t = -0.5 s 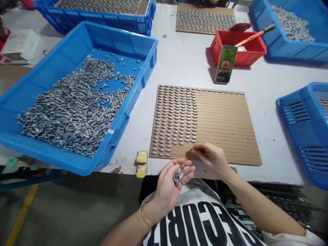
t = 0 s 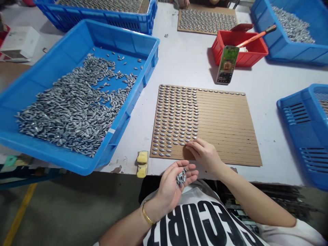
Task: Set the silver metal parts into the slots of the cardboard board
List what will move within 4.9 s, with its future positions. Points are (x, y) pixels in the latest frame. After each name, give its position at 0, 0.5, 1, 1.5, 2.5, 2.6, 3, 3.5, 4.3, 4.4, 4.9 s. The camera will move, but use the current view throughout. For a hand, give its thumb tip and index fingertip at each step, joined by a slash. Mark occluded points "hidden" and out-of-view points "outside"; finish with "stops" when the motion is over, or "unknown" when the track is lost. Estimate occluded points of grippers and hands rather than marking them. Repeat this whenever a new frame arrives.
handful of silver metal parts: (181, 178) (181, 178) (181, 178) (181, 179) (178, 169) (179, 172) (183, 177) (186, 178) (189, 176) (183, 171) (183, 173)
oval silver metal part: (187, 144) (187, 143) (187, 143) (188, 143) (194, 142) stops
oval silver metal part: hidden hidden hidden hidden hidden hidden hidden hidden (197, 160) (201, 151) (194, 144)
left hand: (184, 168)/(186, 164) (184, 168)/(187, 164) (185, 168)/(187, 164) (184, 169)/(187, 165) (181, 157)/(183, 152) (183, 158)/(184, 152) (189, 167)/(192, 156) (194, 166)/(192, 161) (195, 160)/(193, 165) (187, 156)/(189, 159) (185, 164)/(187, 159)
right hand: (190, 147)/(188, 148) (193, 148)/(189, 148) (192, 146)/(189, 148) (192, 146)/(190, 149) (188, 163)/(185, 164) (188, 164)/(186, 165) (191, 169)/(187, 167) (195, 168)/(187, 160) (206, 164)/(200, 162) (207, 157)/(202, 155) (200, 148)/(194, 147)

